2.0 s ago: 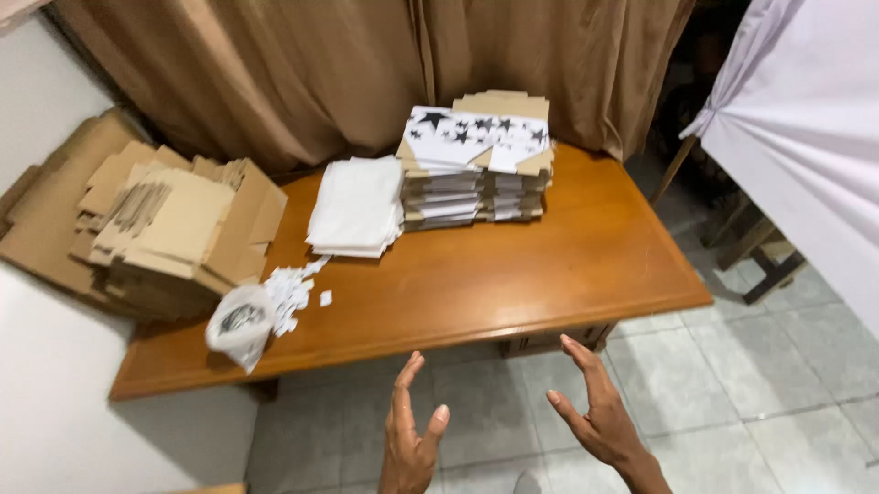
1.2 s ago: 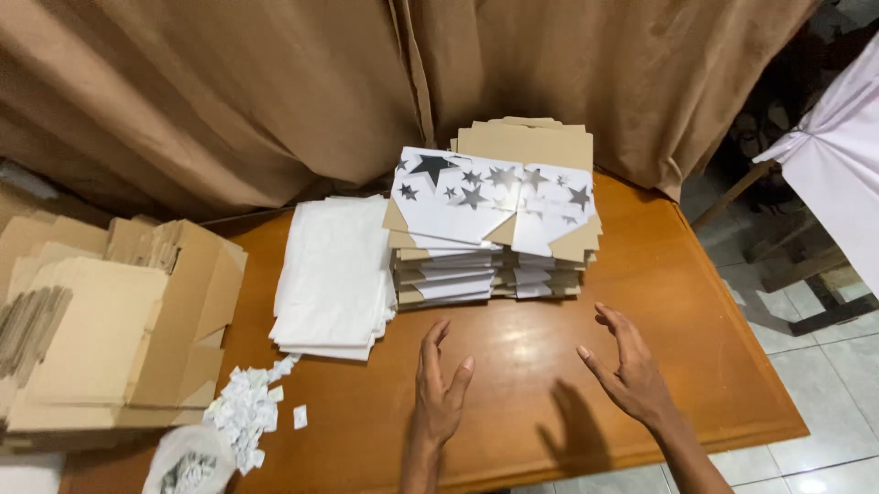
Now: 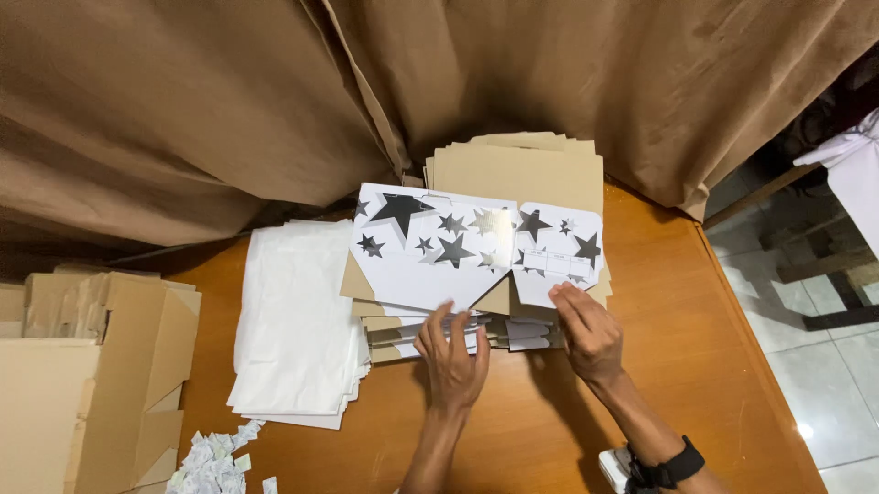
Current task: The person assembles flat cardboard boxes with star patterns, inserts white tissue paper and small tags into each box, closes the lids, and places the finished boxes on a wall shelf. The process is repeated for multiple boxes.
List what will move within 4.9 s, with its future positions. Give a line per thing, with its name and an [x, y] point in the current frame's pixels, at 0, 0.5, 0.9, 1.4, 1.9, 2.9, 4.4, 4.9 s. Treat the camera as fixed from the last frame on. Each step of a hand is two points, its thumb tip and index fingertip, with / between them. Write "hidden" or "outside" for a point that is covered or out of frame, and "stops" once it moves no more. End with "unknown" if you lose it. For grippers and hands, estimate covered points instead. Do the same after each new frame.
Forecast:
star-patterned cardboard box: [478, 250] [507, 249] [556, 309] [515, 493] outside [480, 487] outside outside
left hand: [481, 330]/[466, 314] [498, 321]/[481, 296] [493, 375]/[445, 321] outside/[375, 464] outside [443, 493]/[415, 436] outside/[434, 442] outside/[434, 439]
right hand: [559, 307]/[553, 290] [634, 321]/[642, 307] [706, 421]/[715, 412] outside/[658, 443] outside outside/[522, 460] outside outside

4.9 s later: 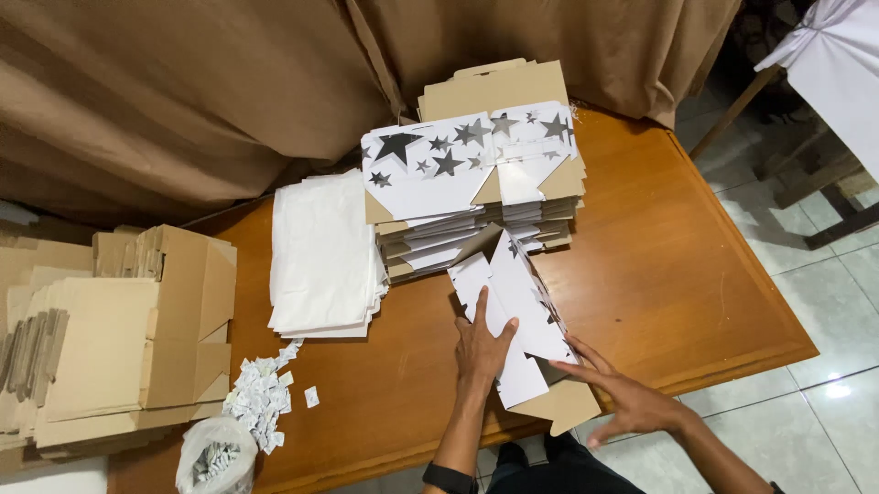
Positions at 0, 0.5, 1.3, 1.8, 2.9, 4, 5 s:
star-patterned cardboard box: [519, 325] [510, 319] [517, 326] [519, 325] [520, 343] [527, 343] [544, 305]
left hand: [516, 322]/[482, 288] [517, 320]/[477, 285] [514, 330]/[480, 286] [521, 326]/[487, 283] [523, 348]/[492, 303] [520, 335]/[488, 305] [471, 337]/[436, 312]
right hand: [586, 444]/[554, 363] [546, 372]/[552, 341] [545, 349]/[566, 338] [535, 354]/[556, 334] [516, 270]/[484, 260] [514, 308]/[498, 282] [607, 343]/[623, 324]

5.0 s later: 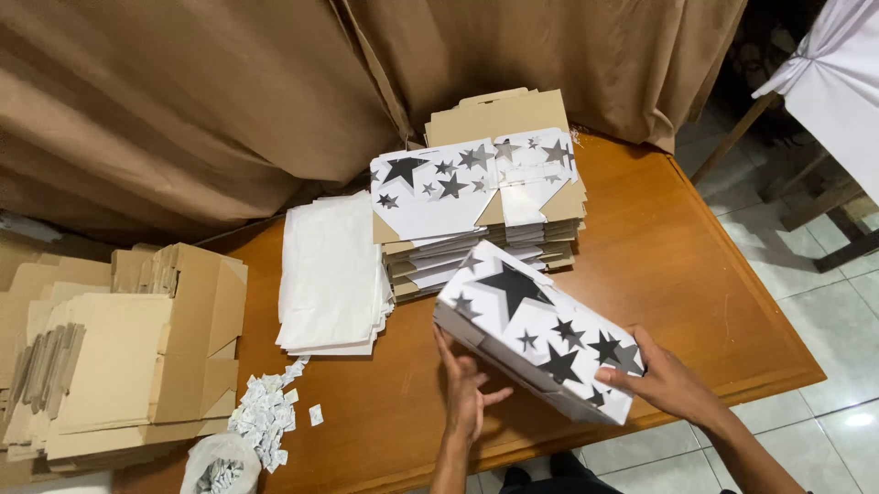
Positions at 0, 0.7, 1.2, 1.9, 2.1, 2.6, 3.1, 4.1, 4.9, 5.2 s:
star-patterned cardboard box: [538, 329] [518, 328] [515, 315] [512, 324] stops
left hand: [467, 361]/[433, 335] [452, 395]/[408, 347] [471, 385]/[444, 340] [474, 378]/[455, 360] [472, 378]/[452, 362] [474, 382]/[454, 362] [409, 452]/[378, 430] outside/[254, 481] [324, 368]/[320, 360] [347, 347]/[345, 337]
right hand: [601, 368]/[617, 348] [605, 399]/[625, 367] [590, 366]/[595, 350] [574, 354]/[583, 314] [576, 359]/[583, 320] [578, 367]/[588, 327] [521, 397]/[518, 348] [364, 431]/[372, 387] [358, 361]/[366, 332] [371, 346]/[366, 329]

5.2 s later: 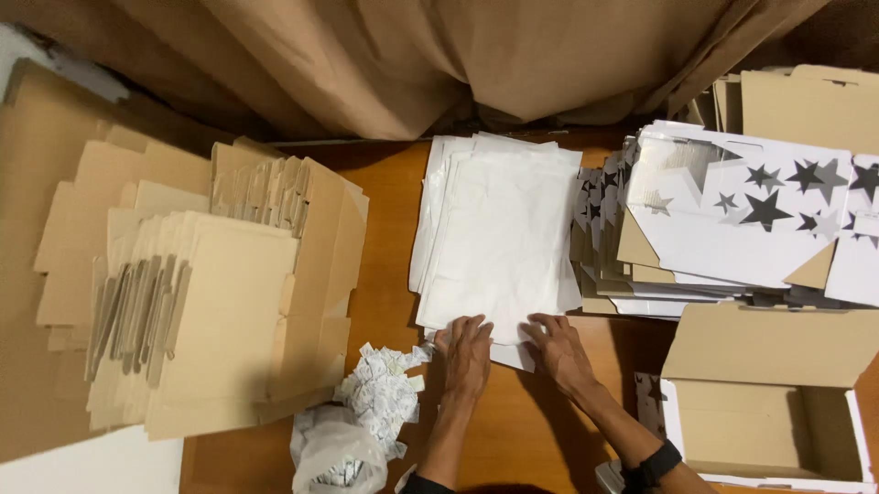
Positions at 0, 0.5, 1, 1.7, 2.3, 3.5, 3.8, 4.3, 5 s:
white tissue paper sheet: [501, 247] [506, 244] [494, 279] outside outside [715, 427] [720, 437] [776, 458] [689, 427]
left hand: [492, 341]/[491, 326] [506, 352]/[504, 335] [488, 337]/[493, 333] outside outside [609, 399]/[602, 401] [619, 411]/[604, 401] [702, 477]/[744, 452] [640, 431]/[657, 396]
right hand: [529, 351]/[523, 326] [540, 350]/[533, 337] [519, 397]/[546, 320] [686, 479]/[635, 414] outside [810, 433]/[807, 428] [812, 438]/[818, 431] [800, 481]/[779, 434] [707, 451]/[702, 399]

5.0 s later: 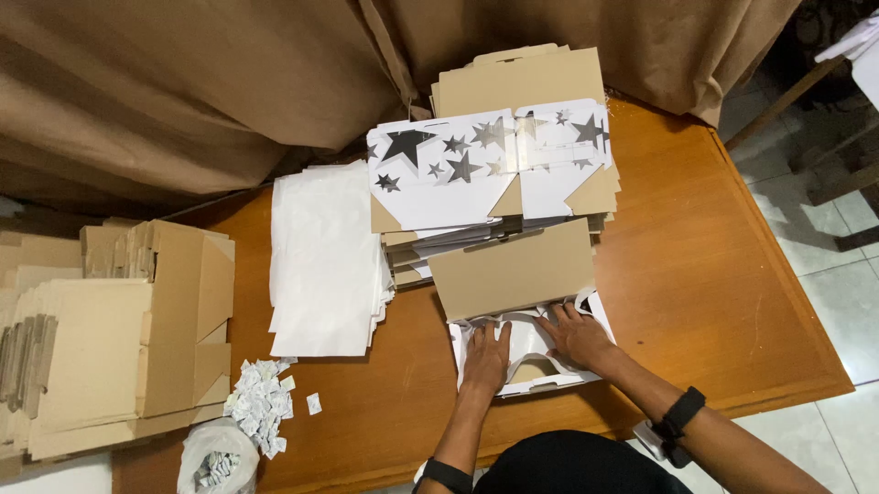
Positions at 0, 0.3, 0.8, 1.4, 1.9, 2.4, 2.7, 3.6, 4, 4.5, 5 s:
white tissue paper sheet: [529, 340] [531, 345] [533, 344] [536, 348] [540, 344] [537, 357] [518, 385] stops
small white tag: [313, 403] [313, 403] [313, 403] [313, 403] [313, 403] [313, 403] [313, 403] [313, 403] [313, 403] [354, 408] [355, 403]
left hand: [500, 356]/[505, 323] [505, 362]/[504, 324] [501, 356]/[507, 339] [498, 372]/[506, 316] [507, 379]/[511, 317] [519, 357]/[517, 344] [500, 379]/[489, 358] outside [321, 480]/[313, 462] [367, 418]/[361, 413] [374, 407]/[366, 402]
right hand: [547, 357]/[538, 316] [552, 358]/[539, 315] [559, 352]/[547, 320] [569, 349]/[559, 309] [563, 370]/[562, 309] [558, 369]/[556, 331] [530, 377]/[520, 336] outside/[378, 456] [338, 475]/[333, 433] [361, 417]/[346, 396] [354, 407]/[346, 391]

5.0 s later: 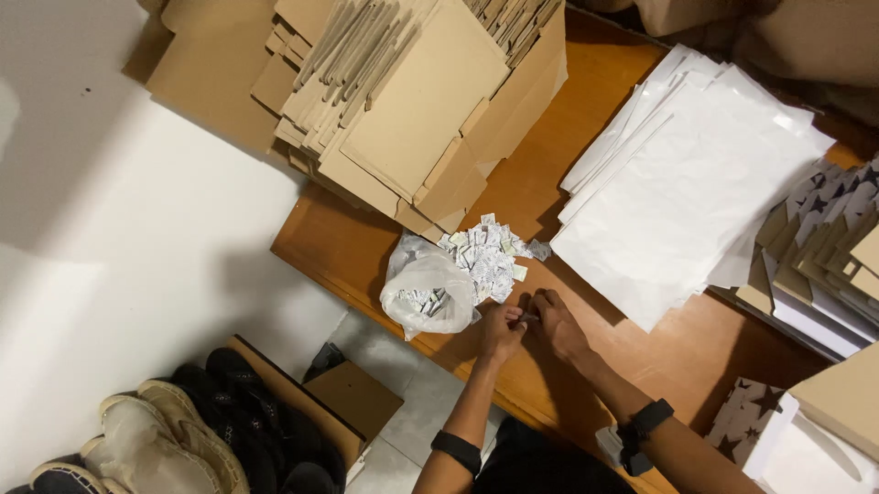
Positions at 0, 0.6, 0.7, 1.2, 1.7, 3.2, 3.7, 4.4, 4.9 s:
star-patterned cardboard box: [817, 432] [817, 432] [817, 432] [817, 432] [817, 432] [773, 450] [782, 460] [762, 436] [765, 434]
small white tag: [526, 316] [519, 374] [529, 390] outside outside hidden hidden hidden hidden
left hand: [524, 324]/[518, 313] [515, 367]/[511, 363] [525, 384]/[522, 379] [663, 493]/[663, 484] outside [733, 441]/[718, 407] outside/[781, 486] [699, 478]/outside outside
right hand: [531, 322]/[531, 301] [525, 375]/[526, 368] [534, 389]/[535, 382] outside/[685, 492] outside outside outside outside outside

